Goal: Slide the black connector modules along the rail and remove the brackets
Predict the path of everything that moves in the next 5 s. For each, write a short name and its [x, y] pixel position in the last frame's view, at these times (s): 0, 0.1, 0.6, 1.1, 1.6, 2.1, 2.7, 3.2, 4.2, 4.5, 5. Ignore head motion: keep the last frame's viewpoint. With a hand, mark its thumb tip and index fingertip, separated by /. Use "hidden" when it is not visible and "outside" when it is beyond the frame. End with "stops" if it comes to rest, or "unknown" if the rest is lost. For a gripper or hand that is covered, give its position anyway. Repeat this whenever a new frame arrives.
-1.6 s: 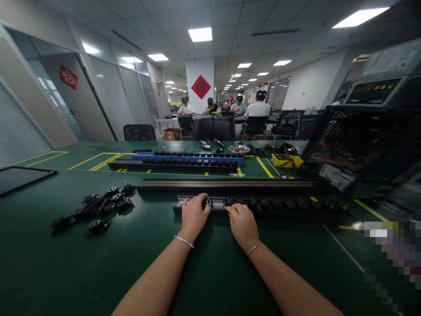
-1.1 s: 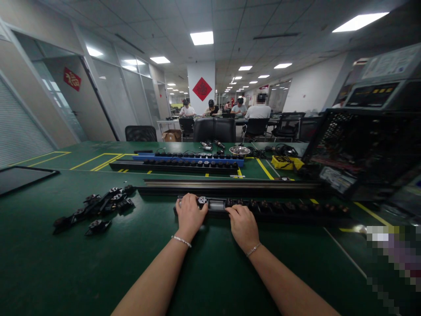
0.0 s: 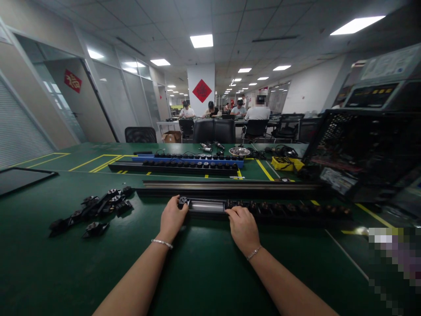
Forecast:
black connector module: [183, 202] [181, 202] [177, 202] [174, 202] [139, 201] [133, 206] stops
black connector module: [230, 205] [230, 205] [230, 205] [230, 205] [230, 205] [230, 206] [228, 205] [220, 205] [214, 204] [210, 203] [200, 202]
left hand: [184, 204]/[179, 196] [183, 203]/[178, 196] [179, 203]/[176, 198] [176, 203]/[173, 201] [144, 200]/[138, 202] [135, 205]/[125, 206] [194, 209]/[197, 200] [208, 226]/[216, 211] [214, 222]/[221, 206] [210, 220]/[217, 207] [200, 220]/[208, 206]
right hand: [231, 216]/[225, 212] [231, 216]/[225, 212] [232, 216]/[225, 212] [233, 216]/[225, 212] [233, 217]/[225, 213] [236, 219]/[226, 211] [234, 219]/[226, 211] [231, 224]/[222, 220] stops

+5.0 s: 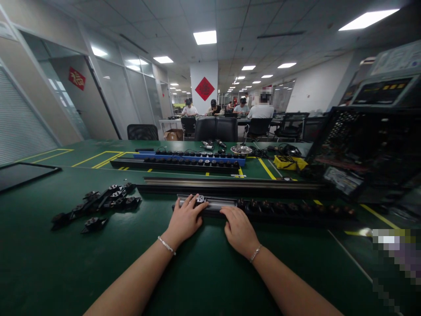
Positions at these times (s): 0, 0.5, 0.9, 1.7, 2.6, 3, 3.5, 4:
black connector module: [200, 199] [192, 198] [190, 198] [181, 197] [149, 199] [144, 199] [142, 199] [140, 199]
left hand: [199, 217]/[208, 203] [196, 214]/[200, 202] [195, 213]/[197, 202] [186, 211]/[187, 202] [158, 204]/[159, 201] [153, 203]/[151, 197] [156, 195]/[151, 187] [206, 215]/[207, 198]
right hand: [230, 222]/[219, 212] [230, 223]/[219, 212] [230, 223]/[220, 212] [230, 223]/[220, 212] [231, 223]/[220, 212] [231, 223]/[219, 212] [231, 223]/[220, 212] [238, 219]/[238, 201]

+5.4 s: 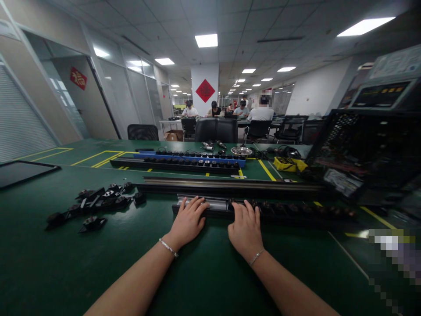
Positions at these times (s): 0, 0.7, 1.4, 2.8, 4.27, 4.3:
black connector module: [232, 205] [224, 204] [217, 203] [202, 201] [187, 198] [186, 198]
left hand: [202, 218]/[210, 205] [203, 219]/[211, 207] [208, 221]/[216, 207] [211, 218]/[207, 203] [201, 209]/[193, 196] [200, 209]/[193, 196]
right hand: [236, 222]/[232, 205] [233, 226]/[226, 215] [229, 229]/[220, 213] [230, 228]/[222, 205] unknown

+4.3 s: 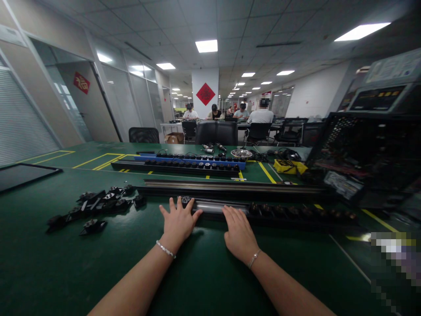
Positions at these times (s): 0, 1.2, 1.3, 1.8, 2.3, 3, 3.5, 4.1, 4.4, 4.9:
black connector module: [186, 201] [156, 198] [153, 199] [139, 202] stops
black connector module: [254, 210] [254, 210] [254, 210] [254, 210] [254, 210] [250, 208] [244, 207] [236, 208] [230, 207] [221, 206]
left hand: [201, 211]/[193, 198] [169, 199]/[163, 195] [165, 199]/[161, 199] [151, 198]/[147, 198] [193, 205]/[191, 194] [214, 227]/[216, 210] [214, 227]/[217, 210] [212, 227]/[216, 210] [212, 228]/[218, 211] [214, 229]/[225, 213]

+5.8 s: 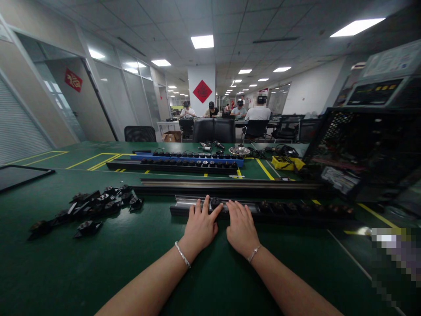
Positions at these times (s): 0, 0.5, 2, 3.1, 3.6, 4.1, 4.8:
black connector module: [214, 203] [210, 203] [192, 201] [180, 199] hidden hidden [132, 200]
left hand: [216, 223]/[222, 204] [212, 221]/[217, 204] [205, 215]/[198, 200] [194, 206]/[186, 196] unknown

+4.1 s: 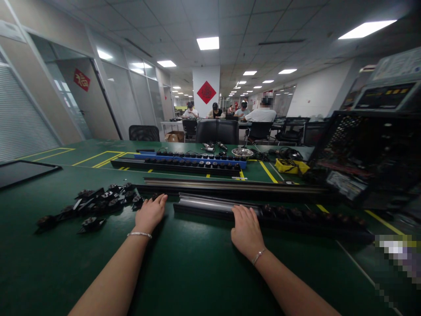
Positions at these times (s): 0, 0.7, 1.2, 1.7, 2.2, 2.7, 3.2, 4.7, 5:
black connector module: [267, 212] [267, 212] [267, 212] [274, 210] [270, 210] [263, 208] [253, 207] [234, 208] [230, 208]
right hand: [238, 226]/[232, 209] [238, 227]/[231, 212] [240, 223]/[232, 211] [256, 208]/[262, 200] [251, 209]/[257, 199] [246, 209]/[251, 198] [247, 208]/[250, 201] [237, 215]/[234, 200] [235, 216]/[231, 201]

